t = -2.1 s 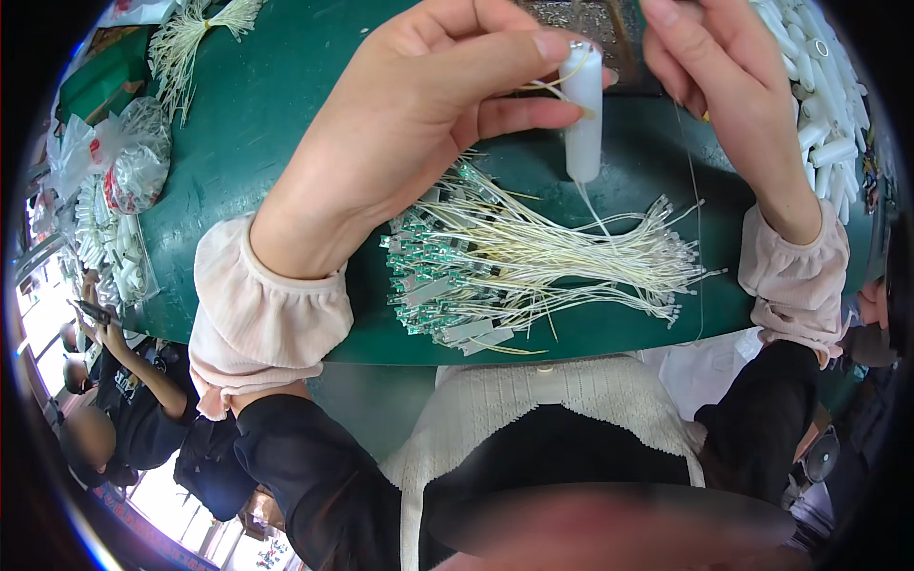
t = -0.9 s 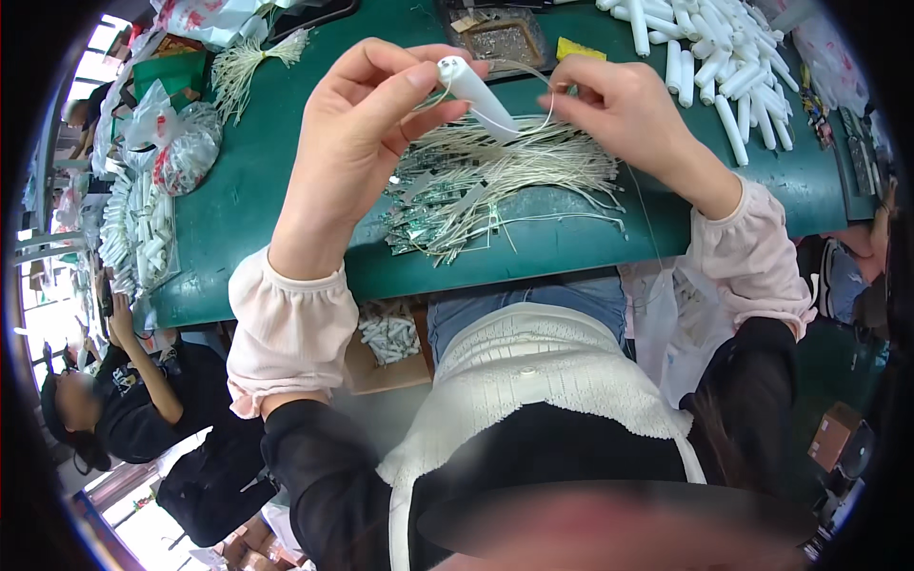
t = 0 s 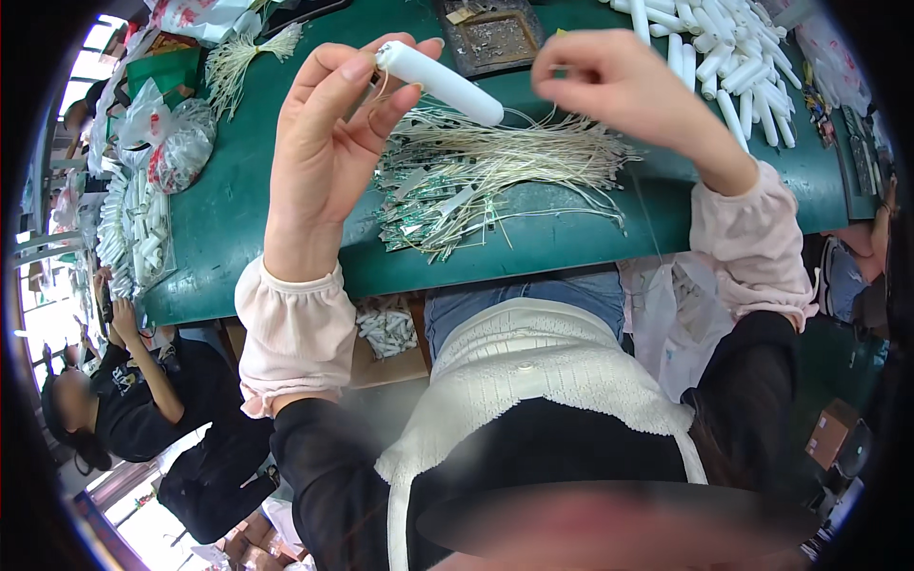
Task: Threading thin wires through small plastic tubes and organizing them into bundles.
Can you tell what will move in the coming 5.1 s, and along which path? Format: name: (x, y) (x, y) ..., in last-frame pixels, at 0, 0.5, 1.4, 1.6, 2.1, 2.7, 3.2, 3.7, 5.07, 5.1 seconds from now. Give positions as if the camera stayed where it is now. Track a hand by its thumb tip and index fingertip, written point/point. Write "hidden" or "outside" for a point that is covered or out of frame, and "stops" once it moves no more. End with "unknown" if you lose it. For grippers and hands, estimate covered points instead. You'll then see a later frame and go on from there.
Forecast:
white plastic tube: (440, 83) (467, 83) (368, 166) (242, 354) hidden hidden hidden hidden hidden hidden
white plastic tube: hidden hidden hidden hidden hidden (605, 44) (532, 85) (549, 76) (526, 97) (526, 99)
small circuit board with white wires: (374, 89) (402, 91) hidden hidden hidden hidden hidden hidden hidden hidden
thin solder wire: (633, 174) (637, 167) (640, 161) (676, 165) (724, 174) hidden hidden (581, 81) (589, 114) (589, 114)
left hand: (348, 60)/(360, 69) (387, 53)/(390, 68) (262, 120)/(274, 134) (178, 331)/(178, 330) (292, 268)/(291, 252) (431, 76)/(430, 73) (439, 102)/(442, 86) (487, 138)/(489, 125) (476, 79)/(479, 70) (477, 78)/(480, 70)
right hand: (543, 98)/(542, 88) (554, 91)/(557, 86) (575, 95)/(572, 93) (655, 26)/(643, 28) (660, 45)/(676, 44) (603, 26)/(617, 28) (524, 77)/(539, 64) (539, 65)/(554, 50) (528, 94)/(519, 70) (527, 94)/(518, 72)

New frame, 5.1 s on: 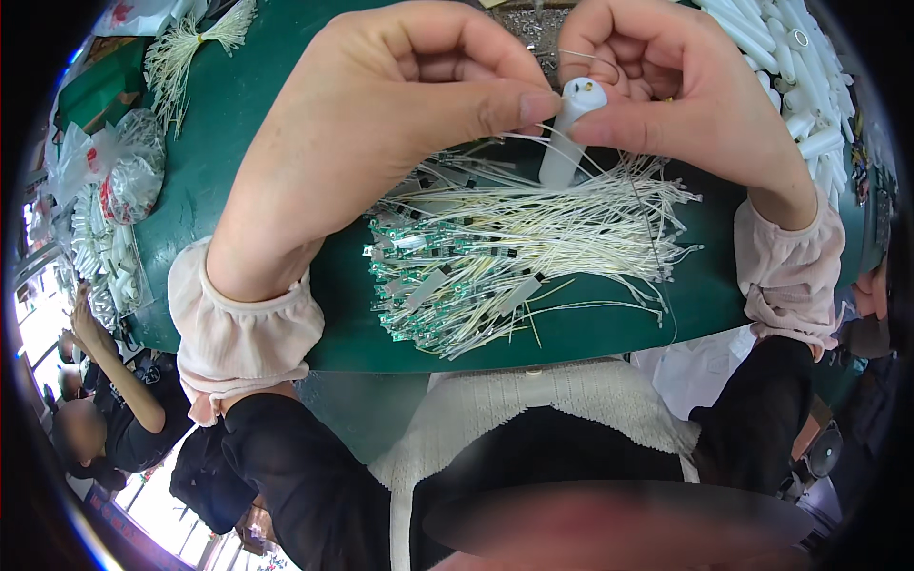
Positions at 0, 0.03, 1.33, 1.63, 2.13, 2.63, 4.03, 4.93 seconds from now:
white plastic tube: (570, 136) (570, 139) (557, 92) (557, 89) (556, 102) (561, 106) stops
small circuit board with white wires: (478, 140) (479, 140) (464, 90) (457, 91) (457, 97) (476, 101) (515, 79) (492, 112)
thin solder wire: (651, 178) (651, 179) (649, 118) (644, 116) (642, 139) (651, 143) (661, 158) (654, 157)
left hand: (501, 104)/(503, 84) (504, 103)/(505, 85) (495, 22)/(499, 29) (466, 46)/(478, 50) (490, 64)/(502, 63) (513, 47)/(514, 48) (516, 94)/(492, 65) (507, 63)/(510, 62)
right hand: (575, 135)/(560, 89) (574, 136)/(559, 92) (586, 37)/(595, 28) (581, 29)/(588, 16) (564, 71)/(573, 29) (564, 95)/(555, 37) (565, 98)/(553, 44) (585, 86)/(568, 37)

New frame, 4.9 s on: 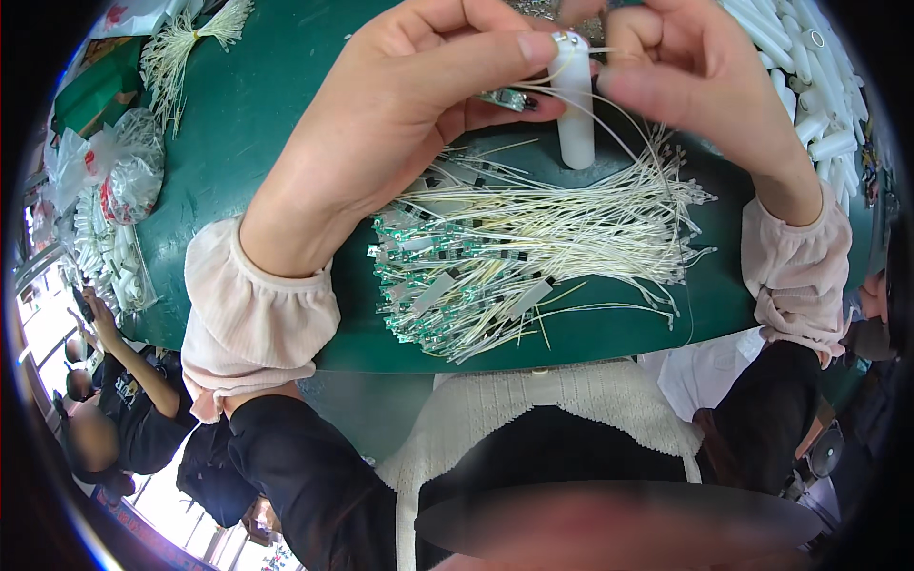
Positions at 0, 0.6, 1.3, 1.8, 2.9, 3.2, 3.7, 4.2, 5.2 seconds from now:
white plastic tube: (574, 100) (576, 79) (586, 99) (402, 133) hidden hidden hidden hidden hidden
white plastic tube: hidden hidden hidden hidden (807, 168) (794, 152) (650, 128) (588, 122) (561, 126)
small circuit board with white wires: (506, 98) (505, 69) (518, 89) (273, 223) hidden hidden hidden hidden hidden
small circuit board with white wires: hidden hidden hidden hidden hidden hidden hidden (500, 209) (487, 154)
thin solder wire: (671, 150) (665, 112) (675, 122) (738, 237) hidden hidden (720, 217) (695, 193) (674, 219)
left hand: (523, 48)/(525, 48) (518, 2)/(520, 12) (528, 23)/(530, 31) (144, 221)/(196, 84) (482, 249)/(475, 223) (521, 264)/(521, 236) (448, 212)/(445, 184) (481, 195)/(505, 183) (545, 107)/(540, 102)
right hand: (603, 74)/(584, 25) (601, 13)/outside (617, 0)/(630, 3) (713, 205)/(698, 161) (823, 196)/(831, 205) (839, 162)/(839, 147) (743, 117)/(739, 100) (606, 101)/(627, 87) (557, 129)/(565, 77)

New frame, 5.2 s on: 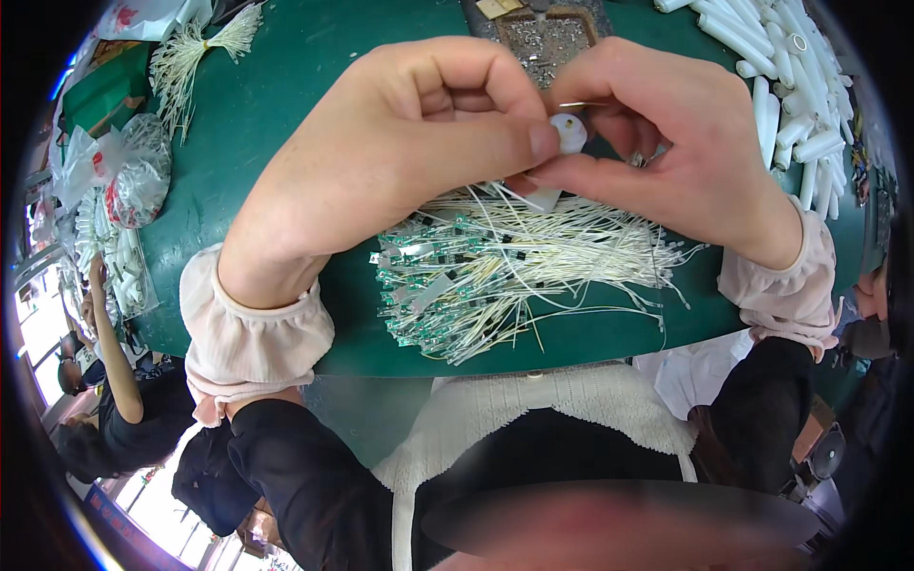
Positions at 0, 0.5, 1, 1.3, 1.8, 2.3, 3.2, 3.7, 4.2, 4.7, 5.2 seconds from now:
white plastic tube: (556, 160) (557, 154) (544, 129) (549, 120) (539, 116) (552, 115) (547, 123) (558, 127) (554, 129) (552, 121) (548, 111)
small circuit board with white wires: (488, 188) (508, 180) (474, 119) (478, 110) (466, 109) (481, 106) (484, 120) (489, 113) (496, 120) (497, 103) (496, 90)
thin solder wire: (658, 243) (663, 256) (655, 178) (654, 175) (641, 162) (650, 162) (643, 172) (650, 175) (646, 174) (622, 160) (643, 151)
left hand: (541, 145)/(537, 140) (524, 108)/(524, 114) (510, 55)/(510, 70) (506, 40)/(511, 55) (508, 32)/(520, 40) (527, 42)/(538, 56) (445, 118)/(467, 92) (502, 85)/(495, 75) (498, 76)/(501, 72) (493, 56)/(496, 59) (495, 30)/(499, 38)
right hand: (552, 160)/(559, 113) (557, 137)/(582, 96) (593, 84)/(619, 74) (578, 60)/(600, 62) (568, 54)/(589, 43) (579, 53)/(601, 36) (546, 96)/(555, 65) (561, 114)/(550, 75) (563, 111)/(546, 67) (557, 90)/(551, 55) (577, 48)/(594, 33)

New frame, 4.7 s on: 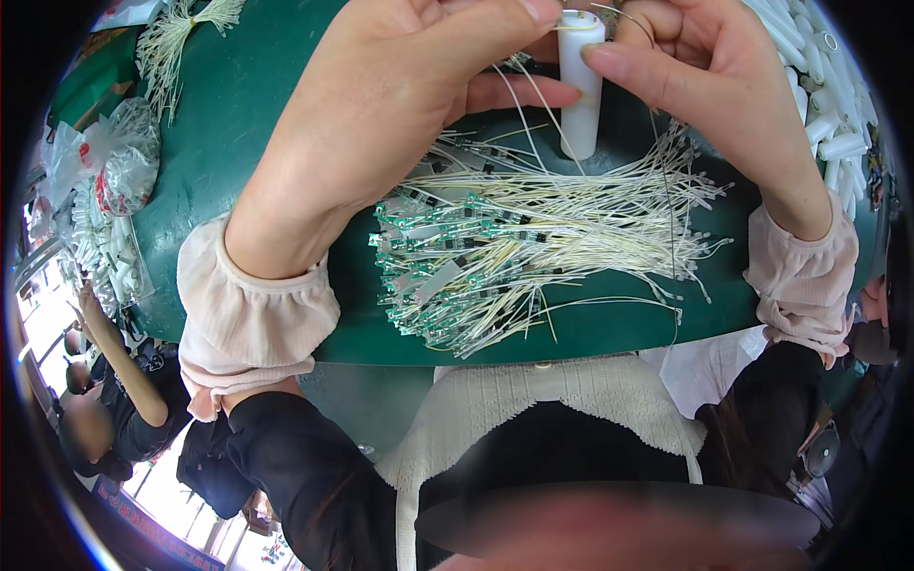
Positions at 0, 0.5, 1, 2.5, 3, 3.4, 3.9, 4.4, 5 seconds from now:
white plastic tube: hidden hidden hidden hidden (756, 74) (703, 78) (599, 139) (593, 122) (572, 80)
small circuit board with white wires: hidden hidden hidden hidden hidden (474, 348) (533, 145) (527, 134) (485, 76)
thin solder wire: (657, 136) (684, 128) (679, 114) hidden hidden (718, 236) (692, 227) (691, 204) (676, 146)
left hand: (513, 5)/(515, 11) outside outside (233, 348)/(223, 325) (478, 274)/(491, 261) (490, 328)/(493, 304) (568, 120)/(556, 96) (574, 72)/(557, 73) (521, 0)/(518, 9)
right hand: (585, 51)/(577, 14) (611, 5)/outside outside (756, 90)/(745, 67) (764, 81)/(774, 63) (716, 73)/(725, 38) (613, 147)/(619, 98) (612, 117)/(610, 62) (612, 25)/(627, 23)

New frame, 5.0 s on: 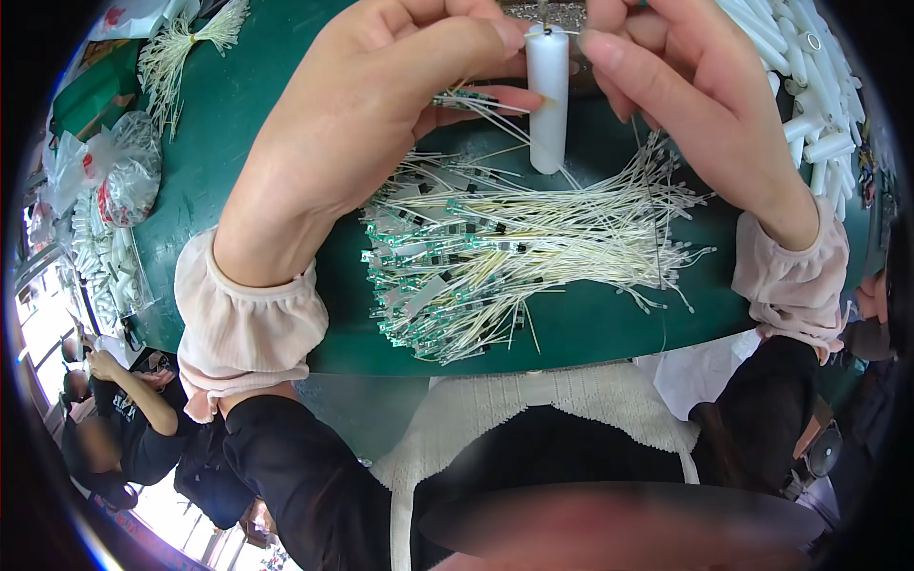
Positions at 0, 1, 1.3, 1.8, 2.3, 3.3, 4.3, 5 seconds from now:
white plastic tube: (547, 100) (554, 113) (560, 114) (547, 116) (547, 113) (552, 101) (554, 105) (556, 108)
small circuit board with white wires: (463, 100) (458, 115) (479, 116) (486, 149) (446, 135) (445, 101) (447, 103) (468, 117)
thin solder wire: (650, 160) (644, 167) (646, 169) (632, 171) (636, 166) stops
left hand: (495, 23)/(493, 31) (467, 85)/(478, 84) (514, 42)/(506, 50) (444, 103)/(461, 72) (428, 154)/(465, 131) (447, 73)/(473, 63) (456, 90)/(479, 81) (474, 102)/(473, 88)
right hand: (583, 44)/(600, 40) (557, 78)/(567, 26) (564, 88)/(569, 37) (548, 105)/(549, 36) (551, 100)/(546, 34) (545, 72)/(557, 23) (547, 79)/(559, 34) (550, 84)/(559, 36)

